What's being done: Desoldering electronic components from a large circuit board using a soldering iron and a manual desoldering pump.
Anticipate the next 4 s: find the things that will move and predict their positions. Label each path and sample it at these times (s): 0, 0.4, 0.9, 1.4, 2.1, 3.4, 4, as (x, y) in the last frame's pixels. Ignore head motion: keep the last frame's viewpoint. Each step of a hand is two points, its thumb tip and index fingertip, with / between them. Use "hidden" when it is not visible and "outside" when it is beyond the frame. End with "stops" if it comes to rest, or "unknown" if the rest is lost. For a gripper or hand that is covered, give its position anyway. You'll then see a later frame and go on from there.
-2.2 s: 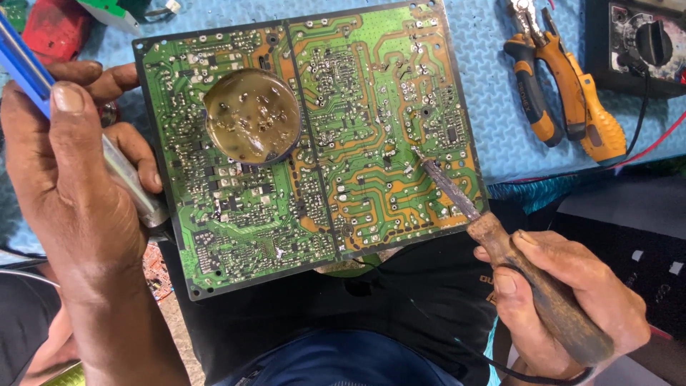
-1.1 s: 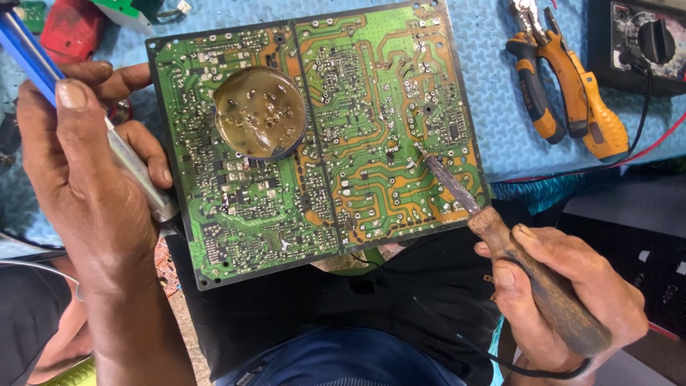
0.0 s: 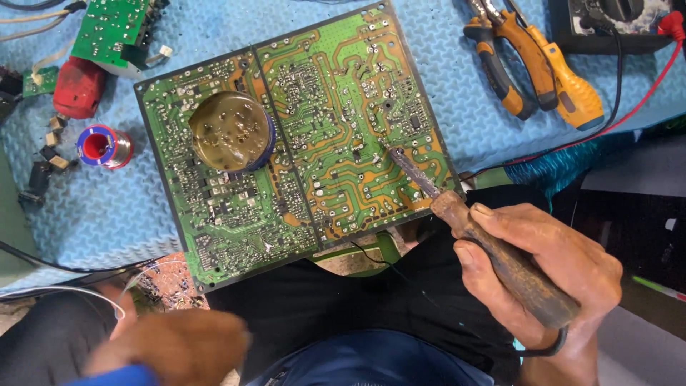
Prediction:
blue and silver desoldering pump: (123, 375) (328, 371) (288, 354) (360, 62) (399, 63) (117, 317) (106, 277)
left hand: (111, 330)/outside (324, 384)/outside (323, 360)/(332, 341) (406, 100)/(399, 11) (440, 105)/(440, 26) (26, 370)/(64, 377) (147, 265)/(101, 244)
right hand: (461, 250)/(484, 219) (459, 250)/(483, 221) (459, 245)/(485, 225) (459, 251)/(492, 231) (463, 253)/(492, 229) (463, 246)/(487, 218) (478, 235)/(492, 206)

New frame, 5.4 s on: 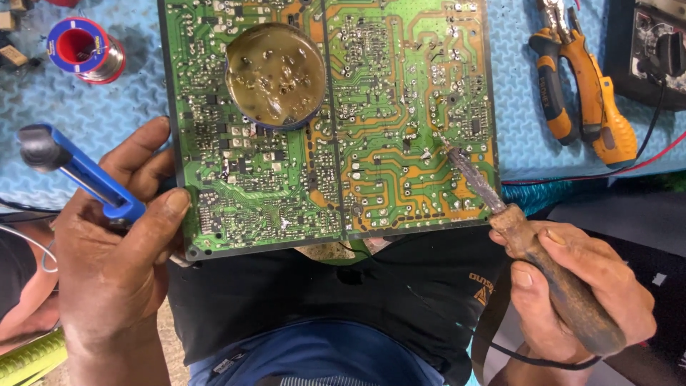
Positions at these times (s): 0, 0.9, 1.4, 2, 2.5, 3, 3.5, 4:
blue and silver desoldering pump: (111, 197) (120, 205) (121, 205) (123, 205) stops
right hand: (518, 268)/(552, 247) (510, 269)/(541, 248) (509, 270)/(539, 247) (507, 264)/(532, 247) (510, 272)/(539, 250) (528, 265)/(545, 229) (536, 264)/(550, 229) (517, 271)/(550, 248)

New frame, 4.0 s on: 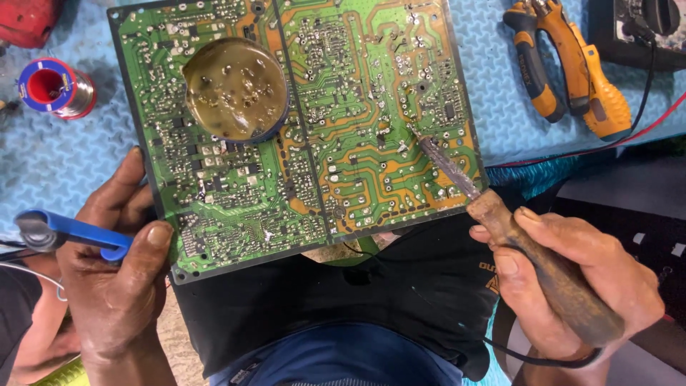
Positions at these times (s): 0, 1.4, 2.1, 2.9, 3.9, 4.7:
wooden-handled soldering iron: (510, 232) (502, 236) (504, 237) (343, 150) (530, 221) (524, 218)
right hand: (502, 253)/(533, 225) (495, 253)/(517, 216) (490, 258)/(496, 215) (319, 174)/(341, 116) (533, 231)/(555, 197) (525, 234)/(535, 191)

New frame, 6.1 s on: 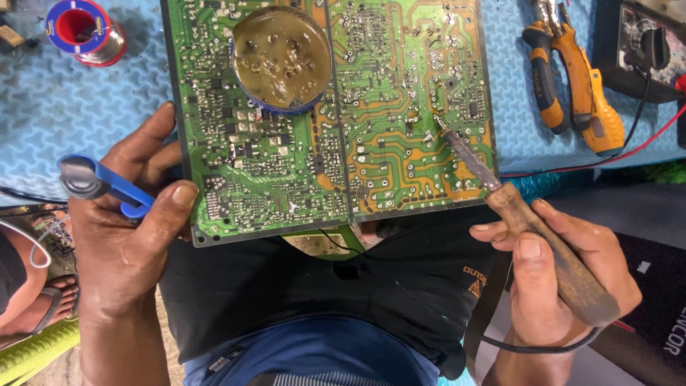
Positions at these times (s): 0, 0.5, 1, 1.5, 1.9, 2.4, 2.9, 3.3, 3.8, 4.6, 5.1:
wooden-handled soldering iron: (523, 220) (521, 220) (518, 220) (518, 227) (515, 228) (513, 230) (516, 230) (519, 229) (526, 224) (520, 224) (519, 224)
right hand: (524, 233)/(539, 217) (522, 234)/(540, 209) (516, 234)/(534, 209) (510, 238)/(530, 211) (504, 244)/(526, 216) (494, 241)/(527, 221) (503, 241)/(530, 214) (512, 241)/(533, 212) (525, 235)/(537, 210) (522, 234)/(536, 211) (517, 235)/(533, 212)

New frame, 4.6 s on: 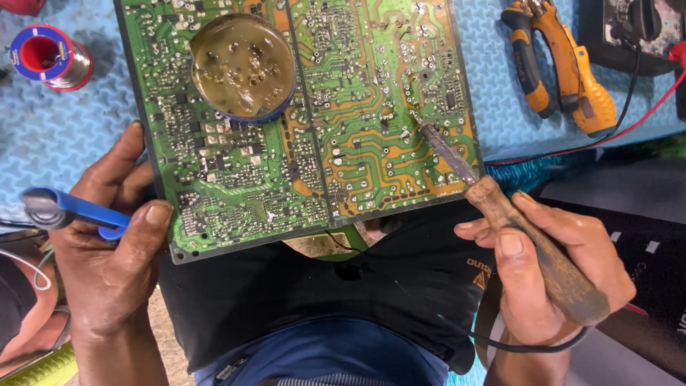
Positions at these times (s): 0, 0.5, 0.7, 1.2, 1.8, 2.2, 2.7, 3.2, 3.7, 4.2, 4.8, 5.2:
blue and silver desoldering pump: (101, 218) (103, 217) (102, 217) (101, 217) (101, 215) (99, 216) (99, 216) (82, 221) (24, 325) (216, 376) (271, 374) outside
left hand: (162, 207)/(129, 135) (162, 207)/(128, 137) (163, 207)/(129, 138) (162, 208)/(131, 132) (164, 208)/(132, 130) (161, 208)/(131, 133) (160, 208)/(130, 134) (150, 204)/(105, 136) outside/(12, 277) outside/(278, 380) outside/(319, 365) (73, 108)/(43, 112)
right hand: (507, 228)/(523, 202) (503, 229)/(520, 203) (502, 230)/(520, 202) (501, 231)/(517, 201) (497, 234)/(517, 204) (499, 231)/(517, 204) (499, 232)/(517, 203) (491, 235)/(513, 207) (491, 240)/(516, 212) (495, 244)/(518, 213) (486, 241)/(510, 214) (484, 235)/(510, 208)

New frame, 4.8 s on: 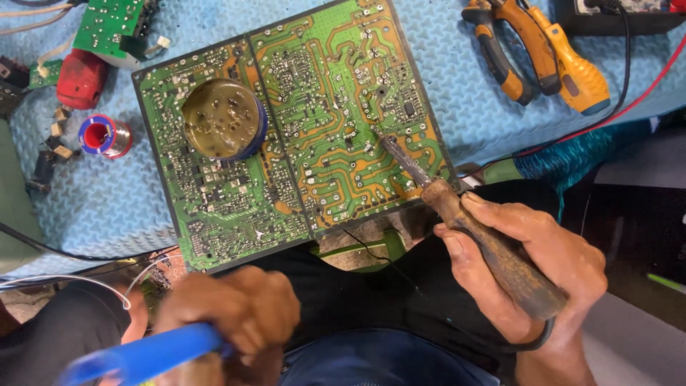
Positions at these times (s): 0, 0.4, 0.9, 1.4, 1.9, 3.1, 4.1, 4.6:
blue and silver desoldering pump: (188, 343) outside (49, 138) outside (201, 174) (311, 105) (305, 101) (306, 102)
red and blue solder wire spool: (105, 136) (105, 136) (97, 134) (81, 150) (294, 180) (356, 125) (350, 119) (351, 120)
left hand: (211, 357)/(253, 345) (64, 176)/(51, 180) (111, 142)/(63, 125) (91, 157)/(76, 136) (285, 198)/(273, 203) (358, 133)/(344, 136) (352, 130)/(339, 125) (354, 130)/(343, 130)
right hand: (453, 236)/(473, 207) (456, 230)/(479, 200) (456, 229)/(475, 185) (459, 230)/(474, 184) (455, 233)/(478, 206) (460, 234)/(480, 204) stops

